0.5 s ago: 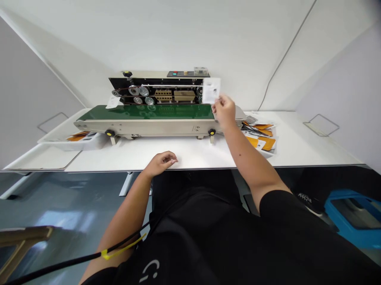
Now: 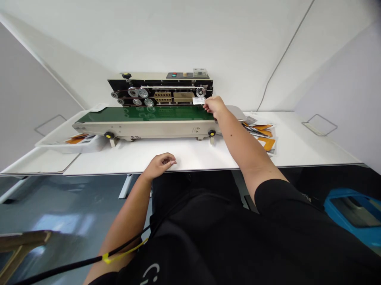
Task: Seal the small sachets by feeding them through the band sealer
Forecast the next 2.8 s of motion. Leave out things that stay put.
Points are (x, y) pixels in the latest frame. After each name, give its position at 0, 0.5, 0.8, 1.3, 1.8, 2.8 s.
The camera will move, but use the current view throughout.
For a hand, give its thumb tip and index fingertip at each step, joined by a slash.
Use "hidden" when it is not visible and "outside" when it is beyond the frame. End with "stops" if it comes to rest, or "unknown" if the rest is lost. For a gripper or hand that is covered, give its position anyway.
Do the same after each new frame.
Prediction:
small white sachet: (199, 101) (176, 104) stops
bunch of orange and white sachets: hidden (254, 127) (256, 126) (257, 127) (264, 109) (187, 150)
left hand: (175, 162)/(175, 161) (177, 162)/(176, 162) (177, 162)/(176, 162) (178, 162)/(176, 163) (177, 162)/(177, 162) (178, 162)/(180, 149)
right hand: (204, 102)/(203, 102) (262, 120)/(264, 112) (262, 136)/(258, 125) (263, 125)/(257, 121) (268, 110)/(270, 99) (179, 164)/(176, 151)

